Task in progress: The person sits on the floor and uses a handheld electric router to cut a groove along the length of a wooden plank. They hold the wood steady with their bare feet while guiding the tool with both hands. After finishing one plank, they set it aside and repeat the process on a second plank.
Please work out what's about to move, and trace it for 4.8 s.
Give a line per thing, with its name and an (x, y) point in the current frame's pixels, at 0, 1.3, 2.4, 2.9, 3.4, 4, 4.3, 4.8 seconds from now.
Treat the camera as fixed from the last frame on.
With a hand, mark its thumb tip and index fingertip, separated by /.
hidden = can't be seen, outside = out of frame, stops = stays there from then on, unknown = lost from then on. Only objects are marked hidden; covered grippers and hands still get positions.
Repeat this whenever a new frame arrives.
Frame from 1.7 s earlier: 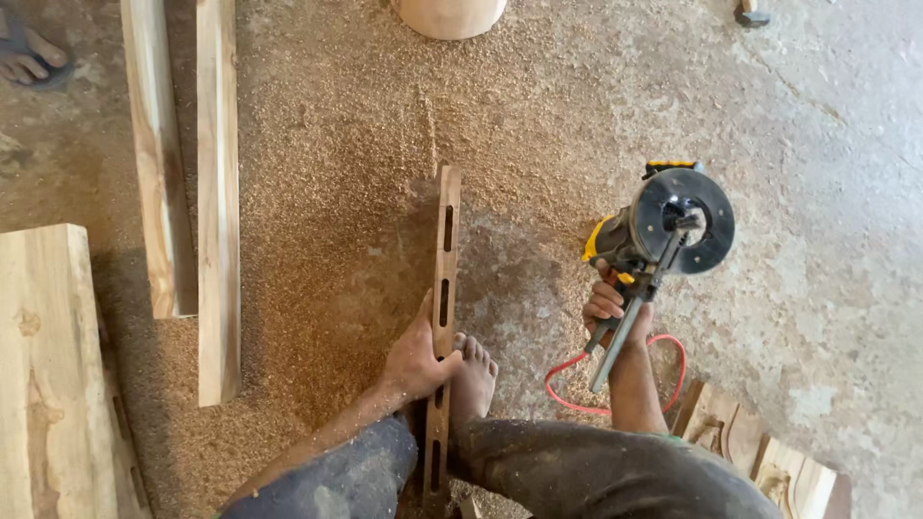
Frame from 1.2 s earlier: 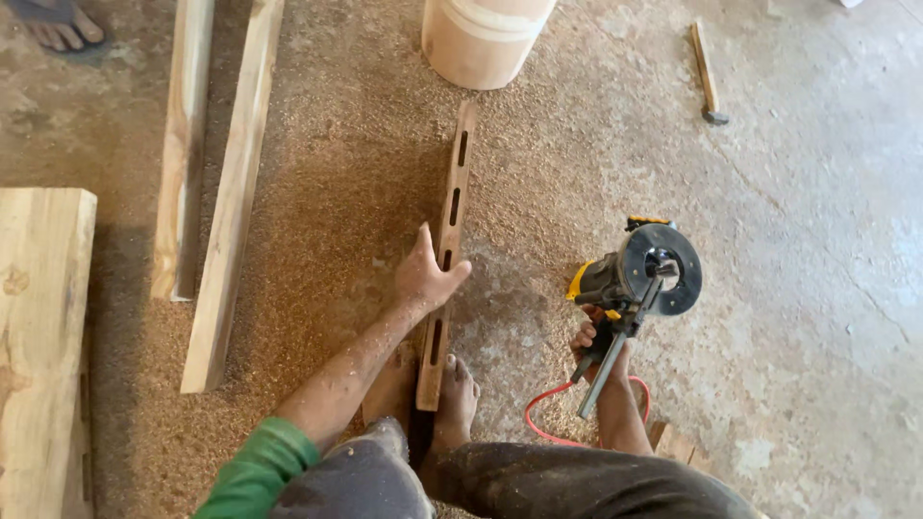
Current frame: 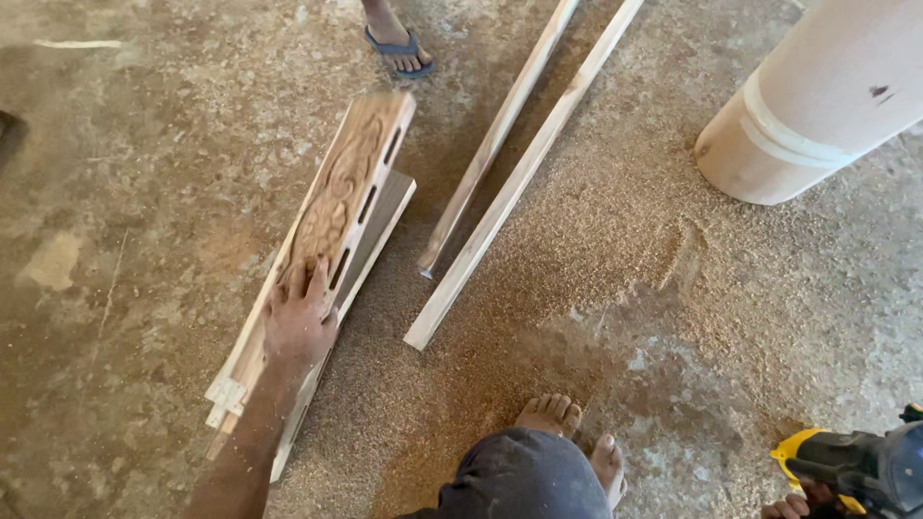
yellow and black electric router: (862, 467) (898, 473) stops
carved wooden plank with slotted edge: (317, 245) hidden hidden (365, 229) stops
carved wooden plank with plain edge: hidden outside outside outside outside (625, 341) (634, 312) (704, 319)
left hand: (340, 314)/(322, 261) (563, 410)/(552, 370) (568, 388)/(557, 368) (486, 341)/(492, 297) (575, 305)/(585, 235) (529, 377)/(530, 343) (571, 350)/(568, 310) (664, 386)/(647, 357)
right hand: (857, 474)/(819, 441) outside outside unknown

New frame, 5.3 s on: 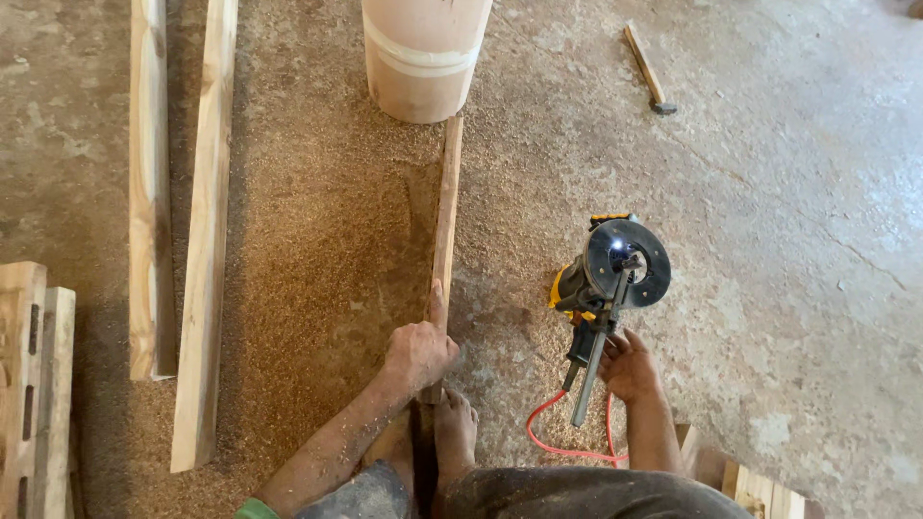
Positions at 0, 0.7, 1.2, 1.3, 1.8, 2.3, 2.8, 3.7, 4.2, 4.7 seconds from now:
yellow and black electric router: (609, 274) (614, 276) (587, 285) (583, 300) (479, 351) (455, 356) (459, 342) (450, 346) stops
left hand: (448, 338)/(426, 291) (430, 369)/(396, 318) (373, 318)/(346, 275) (395, 302)/(368, 254) (393, 323)/(391, 309) (373, 333)/(375, 320) (375, 304)/(376, 311) (363, 308)/(366, 316) (363, 312)/(368, 317) (370, 308)/(368, 315)
right hand: (627, 319)/(609, 313) (600, 317)/(570, 314) (586, 355)/(578, 360) (579, 375)/(583, 379) (552, 380)/(562, 370) (519, 376)/(531, 367) (497, 388)/(508, 338) (492, 398)/(505, 343) (497, 366)/(512, 348) (503, 365)/(515, 351)

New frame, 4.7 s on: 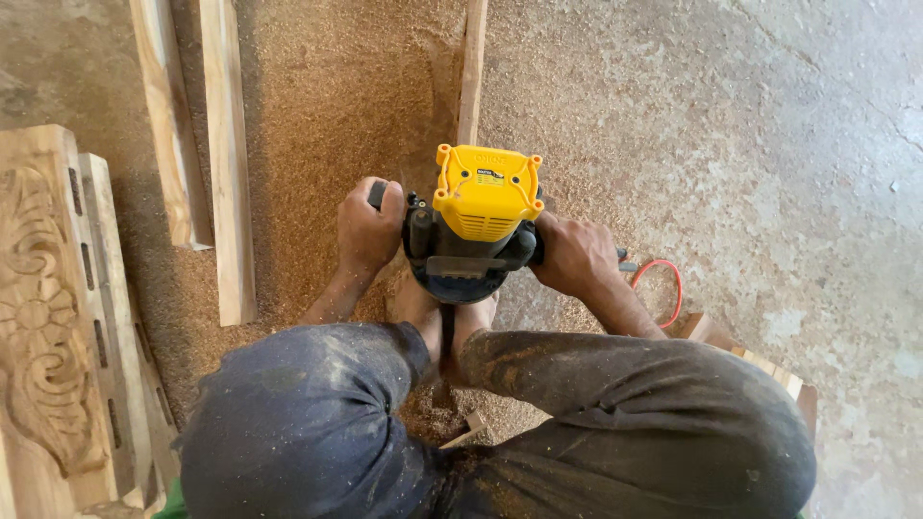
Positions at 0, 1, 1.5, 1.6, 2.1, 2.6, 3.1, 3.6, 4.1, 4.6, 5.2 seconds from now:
yellow and black electric router: (473, 222) (475, 231) (474, 240) (471, 242) (467, 246) (470, 248) (474, 213) (475, 223) (475, 223) (475, 227) (472, 258)
left hand: (394, 182)/(392, 192) (397, 190)/(397, 195) (399, 197)/(399, 198) (399, 197)/(399, 198) (396, 200)/(396, 201) (395, 200)/(395, 202) (393, 177)/(395, 186) (391, 184)/(394, 193) (391, 183)/(393, 191) (391, 186)/(394, 193) (393, 206)/(394, 212)
right hand: (525, 245)/(537, 232) (525, 245)/(540, 236) (525, 246)/(536, 244) (526, 248)/(535, 243) (524, 250)/(536, 249) (527, 257)/(533, 245) (528, 244)/(537, 232) (524, 248)/(539, 240) (526, 250)/(536, 237) (526, 251)/(537, 242) (529, 268)/(532, 249)

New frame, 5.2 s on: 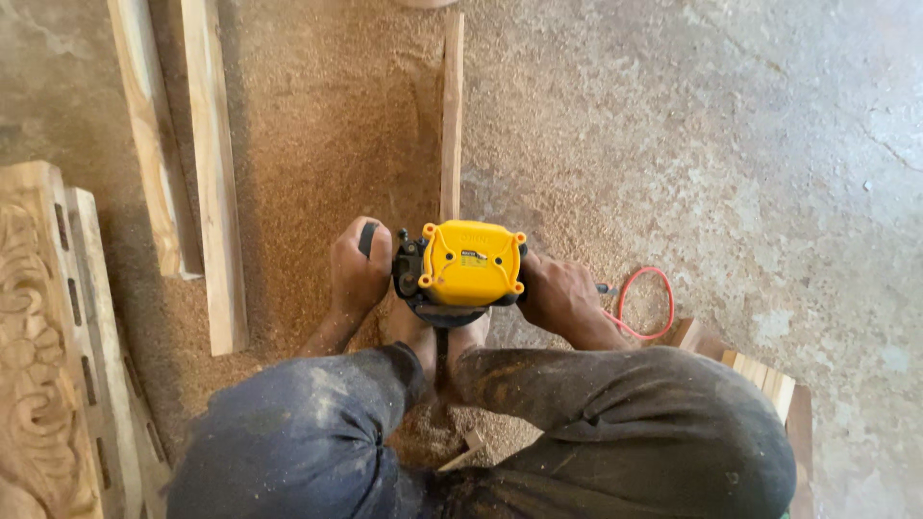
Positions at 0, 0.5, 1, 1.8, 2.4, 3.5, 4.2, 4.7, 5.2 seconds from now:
yellow and black electric router: (463, 274) (466, 249) (464, 248) (470, 229) (465, 223) (462, 218) (465, 240) (458, 233) (460, 217)
left hand: (382, 226)/(383, 232) (386, 208)/(387, 215) (385, 208)/(386, 214) (387, 192)/(388, 203) (385, 185)/(386, 194) (382, 185)/(385, 194) (386, 199)/(388, 206) (381, 194)/(382, 200) (382, 181)/(385, 189)
right hand: (520, 281)/(522, 262) (521, 271)/(529, 258) (519, 268)/(529, 257) (521, 264)/(532, 250) (515, 255)/(528, 240) (513, 245)/(526, 237) (517, 253)/(525, 243) (511, 247)/(523, 239) (510, 239)/(524, 234)

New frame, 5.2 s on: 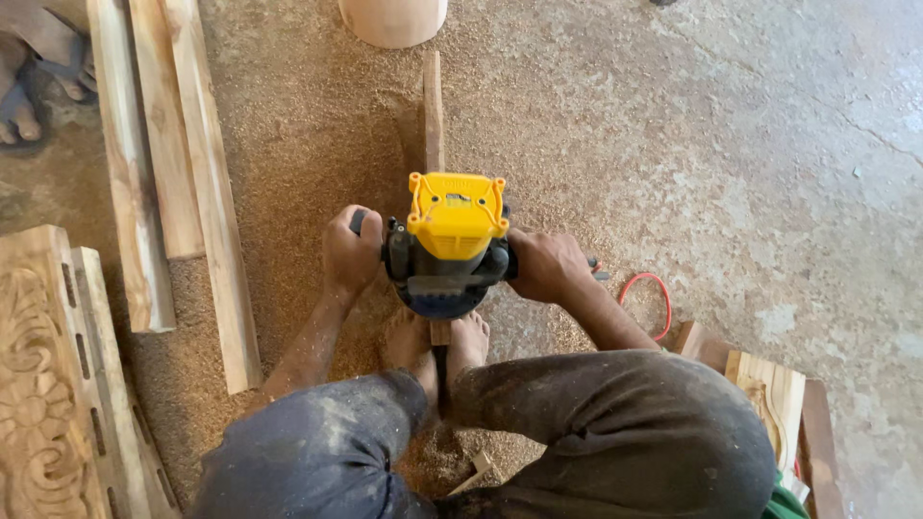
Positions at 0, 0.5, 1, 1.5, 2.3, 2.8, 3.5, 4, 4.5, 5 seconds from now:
yellow and black electric router: (450, 242) (447, 233) (445, 231) (443, 230) (437, 262) (438, 251) (438, 249) (439, 253) (446, 270) (445, 278)
left hand: (371, 215)/(375, 222) (370, 208)/(372, 217) (367, 207)/(372, 216) (367, 205)/(370, 215) (363, 224)/(368, 232) (363, 217)/(367, 225) (364, 213)/(368, 224) (363, 220)/(368, 228) (371, 237)/(373, 239) (372, 244)/(374, 246)
right hand: (501, 259)/(515, 253) (503, 261)/(514, 251) (502, 256)/(512, 248) (499, 256)/(508, 246) (495, 263)/(509, 260) (494, 258)/(510, 258) (497, 259)/(509, 255) (498, 259)/(510, 257) (503, 279)/(510, 270) (502, 284)/(506, 273)

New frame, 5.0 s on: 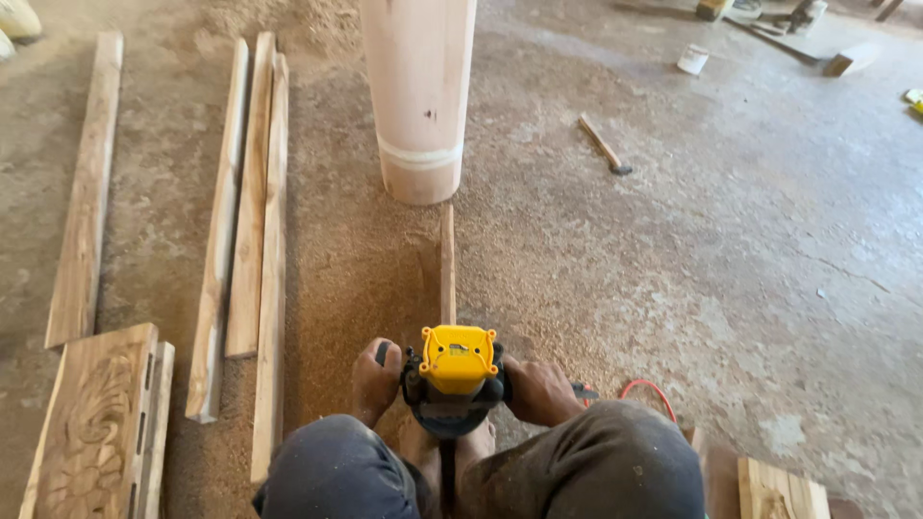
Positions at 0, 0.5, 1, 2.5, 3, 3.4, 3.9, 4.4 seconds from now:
yellow and black electric router: (454, 378) (461, 382) (456, 361) (465, 317) (467, 319) (468, 323) (472, 344) (468, 343)
left hand: (393, 346)/(394, 350) (396, 353)/(399, 359) (391, 336)/(395, 343) (400, 295)/(401, 304) (401, 297)/(403, 307) (402, 298)/(403, 306) (403, 311)/(404, 316) (402, 314)/(403, 319)
right hand: (504, 383)/(508, 373) (511, 383)/(515, 377) (507, 365)/(506, 354) (506, 341)/(515, 330) (506, 341)/(519, 333) (512, 347)/(525, 344) (520, 357)/(527, 349) (513, 357)/(518, 344)

